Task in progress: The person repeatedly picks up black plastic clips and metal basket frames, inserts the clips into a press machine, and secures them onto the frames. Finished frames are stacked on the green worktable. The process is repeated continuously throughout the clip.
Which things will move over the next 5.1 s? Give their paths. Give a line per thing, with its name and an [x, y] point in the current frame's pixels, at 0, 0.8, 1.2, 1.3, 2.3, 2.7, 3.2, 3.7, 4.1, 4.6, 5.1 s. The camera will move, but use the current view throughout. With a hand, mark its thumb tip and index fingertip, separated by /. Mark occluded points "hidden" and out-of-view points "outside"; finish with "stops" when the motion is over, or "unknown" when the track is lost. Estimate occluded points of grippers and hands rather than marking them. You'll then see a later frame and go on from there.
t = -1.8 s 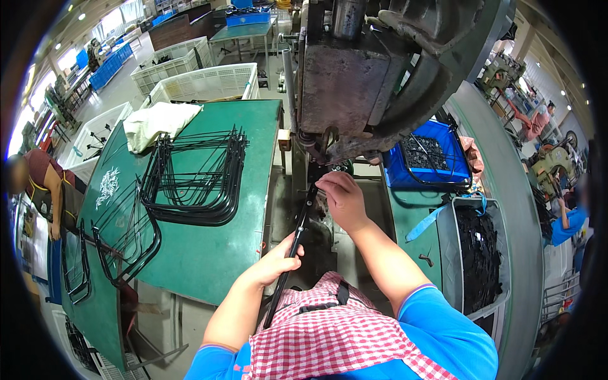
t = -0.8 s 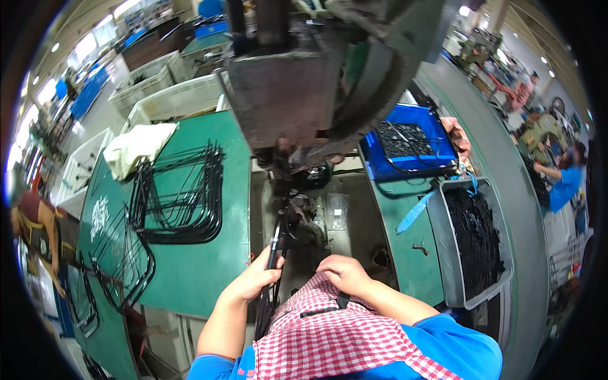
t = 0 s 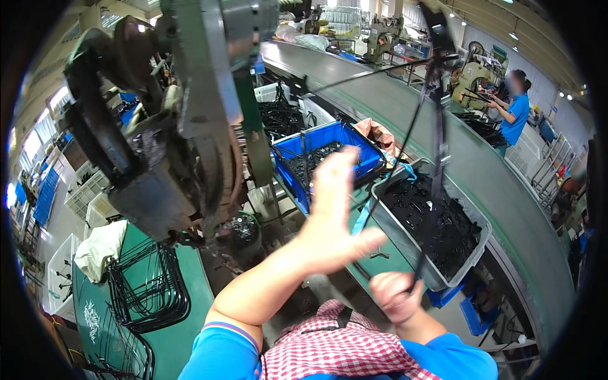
black U-shaped metal frame: [385, 161] [326, 161] stops
black U-shaped metal frame: [147, 283] hidden hidden hidden [146, 285] [133, 301] [205, 351] [236, 321] [236, 316] [241, 322] [244, 315]
left hand: [385, 234]/[353, 152] [289, 190]/[276, 177] [297, 246]/[294, 238] [290, 267]/[292, 258] [125, 309]/[123, 312] [84, 362]/[76, 313] [214, 378]/[200, 332] [248, 330]/[233, 303] [248, 326]/[238, 302] [238, 329]/[232, 307] [232, 330]/[225, 307]
right hand: [394, 296]/[388, 304] [379, 159]/[381, 153] [357, 200]/[354, 199] [338, 235]/[335, 238] [182, 274]/[184, 269] [206, 297]/[208, 294] [254, 247]/[254, 243] [243, 231]/[234, 225] [241, 229]/[233, 216] [200, 260]/[200, 256] [380, 204]/[384, 194]

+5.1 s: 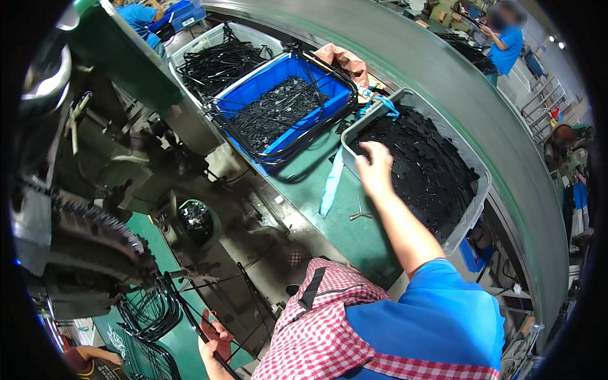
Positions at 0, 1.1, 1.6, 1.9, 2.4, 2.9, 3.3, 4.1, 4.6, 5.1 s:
black U-shaped metal frame: [223, 318] [215, 336] [208, 328] [211, 320] [211, 321] [214, 325] [276, 314] [283, 319] [242, 353] [200, 332]
flat black clip plate: hidden [331, 171] [176, 266] [181, 260] [186, 256] [179, 278] hidden hidden hidden hidden
left hand: [215, 342]/[205, 311] [213, 343]/[206, 310] [215, 334]/[214, 320] [218, 331]/[212, 301] [218, 330]/[210, 301] [228, 354]/[220, 328] outside [305, 320]/[275, 300] outside/[253, 350] [217, 374]/[221, 342]
right hand: [357, 160]/[362, 146] [339, 158]/[334, 156] [163, 253]/[165, 245] [164, 250]/[166, 245] [178, 240]/[184, 239] [242, 252]/[243, 261] [315, 238]/[286, 247] [242, 298]/[244, 293] [216, 226]/[215, 219] [202, 206]/[200, 198]

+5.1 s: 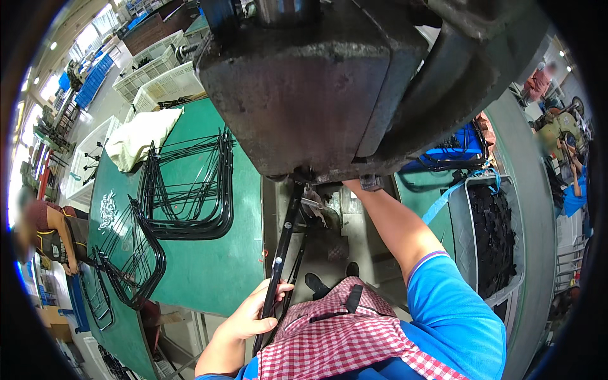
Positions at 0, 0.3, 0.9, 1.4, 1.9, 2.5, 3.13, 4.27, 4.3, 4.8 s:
black U-shaped metal frame: [283, 266] [296, 259] [298, 271] [318, 282] [318, 269] [321, 258] [318, 277] [286, 277] [285, 277] [284, 283]
flat black clip plate: hidden hidden hidden hidden hidden hidden [338, 189] [310, 181] stops
left hand: [278, 322]/[291, 288] [289, 319]/[296, 284] [298, 322]/[297, 282] [292, 317]/[281, 271] [290, 304]/[279, 266] [304, 293]/[289, 265] [304, 291]/[300, 262] [294, 284]/[300, 261] [294, 284]/[300, 262] [288, 287]/[297, 269]
right hand: [337, 153]/[337, 146] [334, 165]/[331, 157] [310, 181]/[308, 173] [290, 186]/[290, 185] [450, 185]/[453, 176] [469, 212]/[471, 210] [351, 186]/[349, 165] [318, 165]/[322, 171] [318, 164]/[322, 170] [315, 170]/[320, 175]

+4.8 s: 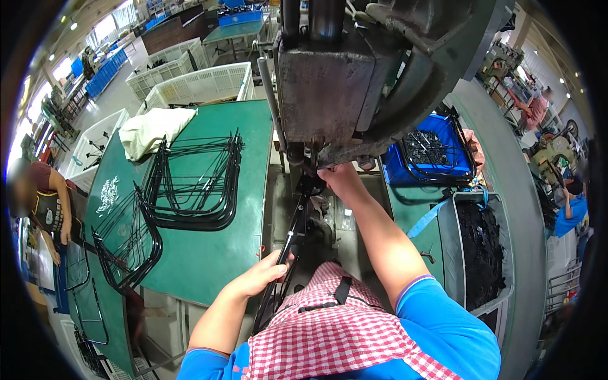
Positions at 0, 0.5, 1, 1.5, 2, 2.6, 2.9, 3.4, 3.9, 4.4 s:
black U-shaped metal frame: [286, 255] [290, 266] [498, 220] [503, 154] [440, 138] [435, 152] stops
black U-shaped metal frame: hidden hidden hidden hidden hidden hidden [194, 180] [187, 184] [193, 192] [174, 188]
flat black clip plate: [312, 183] [317, 199] [541, 117] [449, 37] hidden hidden hidden hidden hidden hidden
left hand: [286, 268]/[294, 258] [285, 291]/[291, 268] [439, 279]/[457, 211] [423, 156]/[420, 141] [389, 156]/[389, 141] [367, 229]/[366, 216] [294, 248]/[292, 233] [211, 276]/[203, 265] [168, 241]/[148, 237] [135, 236]/[150, 228]
right hand: [317, 170]/[321, 177] [359, 187]/[347, 191] [370, 333]/[362, 283] [529, 233]/[528, 227] [472, 164]/[472, 163] [430, 201]/[427, 198] [329, 270]/[324, 269] [237, 198]/[252, 184] [258, 186]/[265, 173] [254, 178]/[255, 182]

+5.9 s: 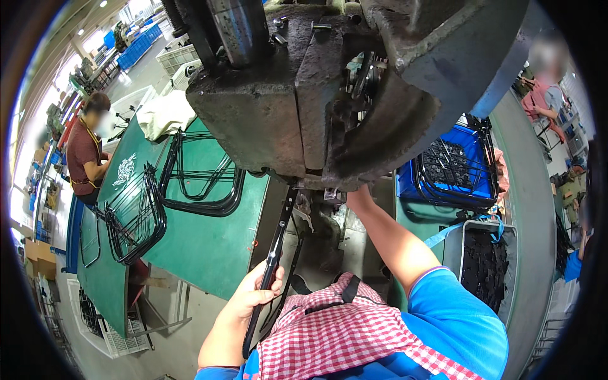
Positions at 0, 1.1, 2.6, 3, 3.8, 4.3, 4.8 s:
black U-shaped metal frame: [275, 264] [275, 256] [273, 243] [270, 272] [260, 256] [258, 260] [259, 263]
flat black clip plate: hidden hidden [464, 266] [454, 234] [296, 190] [301, 190] [296, 195]
left hand: [273, 297]/[281, 257] [258, 275]/[266, 253] [259, 263]/[268, 249] [258, 259]/[274, 244] [275, 262]/[289, 244] stops
right hand: [335, 182]/[337, 167] [418, 222]/[429, 210] [465, 267]/[466, 268] [462, 238]/[464, 238] [306, 204]/[303, 200] [307, 208]/[304, 205] [302, 210]/[300, 207]

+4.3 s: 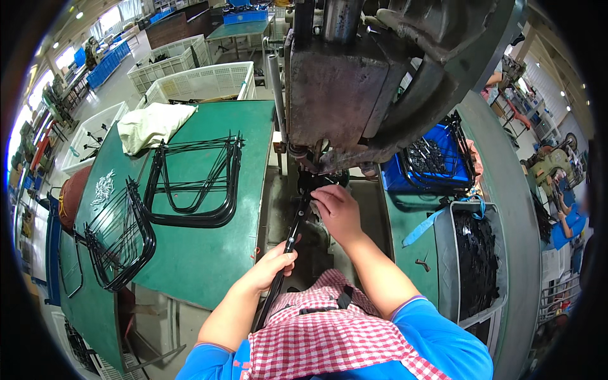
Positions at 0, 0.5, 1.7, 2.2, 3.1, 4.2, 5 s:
black U-shaped metal frame: [288, 251] [288, 252] [372, 287] [303, 261] [282, 251] [296, 257] [306, 275]
flat black clip plate: [310, 183] [306, 189] [348, 239] hidden hidden hidden hidden
left hand: [295, 254]/[300, 239] [298, 256]/[300, 240] [338, 303]/[317, 281] [311, 298]/[305, 266] [274, 277]/[285, 268] [282, 279]/[280, 253] [297, 280]/[288, 255]
right hand: [316, 201]/[315, 196] [312, 204]/[312, 200] [396, 304]/[381, 290] [298, 230]/[294, 241] [336, 167]/[343, 164] [418, 201]/[429, 190] [459, 233]/[460, 227]

